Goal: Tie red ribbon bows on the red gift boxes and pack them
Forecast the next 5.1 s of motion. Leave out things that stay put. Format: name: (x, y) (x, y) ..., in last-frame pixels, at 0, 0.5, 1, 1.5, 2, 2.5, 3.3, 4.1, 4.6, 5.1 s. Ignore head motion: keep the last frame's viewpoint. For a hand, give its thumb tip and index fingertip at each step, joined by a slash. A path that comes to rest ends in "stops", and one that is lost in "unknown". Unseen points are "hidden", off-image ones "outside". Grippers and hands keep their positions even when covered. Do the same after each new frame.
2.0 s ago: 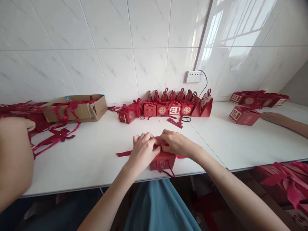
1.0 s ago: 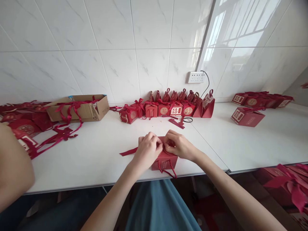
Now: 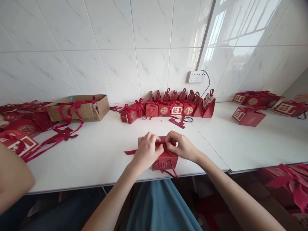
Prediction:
red gift box with cord handle: (165, 157) (166, 157) (166, 157) (169, 156) (168, 155) (167, 157) (166, 157) (170, 157) stops
red satin ribbon: (163, 141) (164, 142) (164, 141) (166, 145) (165, 141) (166, 142) (167, 142) (173, 137) (174, 143) (174, 143)
left hand: (158, 145)/(159, 145) (160, 144)/(161, 145) (160, 145)/(161, 144) (162, 144)/(162, 147) (159, 143)/(160, 146) (161, 144)/(161, 145) (156, 144)/(160, 143) (155, 141)/(158, 141) (139, 133)/(143, 136) (125, 130)/(128, 130)
right hand: (169, 144)/(168, 146) (168, 145)/(168, 147) (167, 144)/(169, 148) (165, 145)/(170, 148) (169, 143)/(167, 145) (169, 143)/(172, 148) (175, 142)/(180, 146) (196, 130)/(196, 132) (227, 127)/(224, 130) (225, 135)/(226, 133)

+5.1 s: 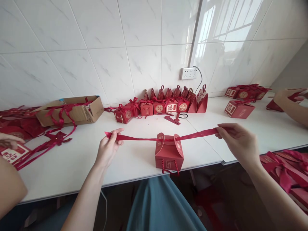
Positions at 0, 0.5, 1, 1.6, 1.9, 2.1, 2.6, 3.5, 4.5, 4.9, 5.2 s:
red gift box with cord handle: (169, 154) (169, 154) (169, 154) (169, 154) (169, 154) (169, 154) (148, 136) (148, 140) stops
red satin ribbon: (168, 139) (169, 140) (169, 139) (166, 135) (165, 107) (169, 100) (143, 83) (142, 86) (146, 91) (142, 87) (140, 86)
left hand: (118, 130)/(122, 130) (119, 134)/(124, 136) (132, 145)/(127, 148) (119, 114)/(117, 127) (134, 92)/(144, 96) (151, 92)/(150, 93) (140, 88)/(141, 86) (142, 88)/(144, 91) (143, 92)/(146, 93) (140, 89)/(142, 91) (138, 89)/(140, 89)
right hand: (216, 128)/(217, 127) (220, 133)/(219, 132) (228, 124)/(235, 118) (219, 104)/(218, 96) (186, 99)/(185, 91) (174, 87)/(173, 93) (141, 80)/(145, 86) (148, 86)/(149, 90) (143, 99)/(141, 98) (141, 97)/(137, 93) (141, 90)/(138, 90)

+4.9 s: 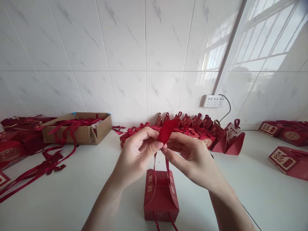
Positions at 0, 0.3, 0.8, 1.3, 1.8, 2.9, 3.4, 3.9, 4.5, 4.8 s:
red gift box with cord handle: (161, 196) (161, 196) (160, 194) (165, 185) (167, 184) (161, 201) (160, 213) (161, 211) (161, 214) (160, 215)
red satin ribbon: (166, 135) (163, 134) (166, 133) (165, 164) (167, 177) (157, 203) (153, 215) (152, 215) (144, 213) (146, 207)
left hand: (163, 142)/(166, 142) (161, 140)/(164, 139) (160, 138)/(163, 137) (132, 160)/(127, 168) (122, 178)/(120, 182) (141, 206)/(128, 214) (134, 211)/(121, 227) (132, 211)/(122, 230) (135, 213)/(135, 222) (139, 205)/(143, 216)
right hand: (162, 151)/(156, 141) (164, 142)/(159, 138) (182, 130)/(190, 118) (216, 154)/(224, 150) (231, 181)/(236, 177) (169, 207)/(176, 211) (174, 220)/(182, 227) (177, 216)/(183, 226) (153, 207)/(147, 210) (153, 206)/(152, 196)

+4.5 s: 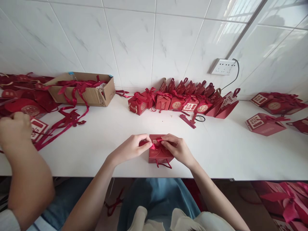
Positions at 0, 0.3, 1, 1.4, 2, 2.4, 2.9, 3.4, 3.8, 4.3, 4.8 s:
left hand: (152, 143)/(151, 148) (154, 139)/(157, 145) (157, 135)/(156, 137) (147, 143)/(155, 145) (164, 136)/(162, 140) (159, 136)/(157, 139) (158, 145)/(160, 147) (159, 139)/(159, 147) (158, 140)/(158, 150) (150, 140)/(151, 147) (157, 146)/(154, 140)
right hand: (162, 141)/(158, 143) (161, 141)/(161, 137) (162, 142)/(165, 142) (161, 140)/(164, 143) (161, 144)/(164, 144) (163, 141)/(168, 143) (163, 141)/(166, 143) (165, 141)/(166, 143) (163, 146)/(163, 146) (169, 144)/(168, 147) (168, 145)/(167, 148)

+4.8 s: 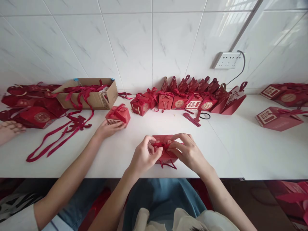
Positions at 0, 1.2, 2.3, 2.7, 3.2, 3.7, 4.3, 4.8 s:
left hand: (160, 147)/(157, 141) (157, 145)/(156, 151) (153, 145)/(150, 146) (154, 146)/(157, 145) (155, 147)/(167, 143) (155, 147)/(167, 143) (155, 147)/(167, 145) (153, 143)/(150, 148)
right hand: (172, 145)/(170, 148) (167, 144)/(174, 154) (174, 131)/(175, 137) (158, 139)/(160, 142) (176, 140)/(179, 149) (168, 127)/(171, 132) (163, 125)/(167, 128) (180, 139)/(184, 147)

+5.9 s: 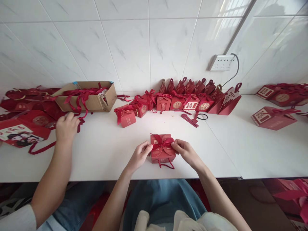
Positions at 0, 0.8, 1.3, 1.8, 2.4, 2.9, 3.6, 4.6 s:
left hand: (153, 144)/(147, 152) (152, 144)/(146, 152) (162, 144)/(165, 143) (162, 145)/(168, 142) (162, 145)/(167, 139) (161, 145)/(167, 141) (145, 139)/(147, 135) (150, 145)/(147, 151)
right hand: (171, 141)/(177, 150) (175, 140)/(178, 148) (173, 131)/(173, 136) (159, 125)/(165, 130) (166, 133)/(162, 128) (161, 128)/(165, 133) (176, 158)/(178, 142) (166, 164)/(176, 137)

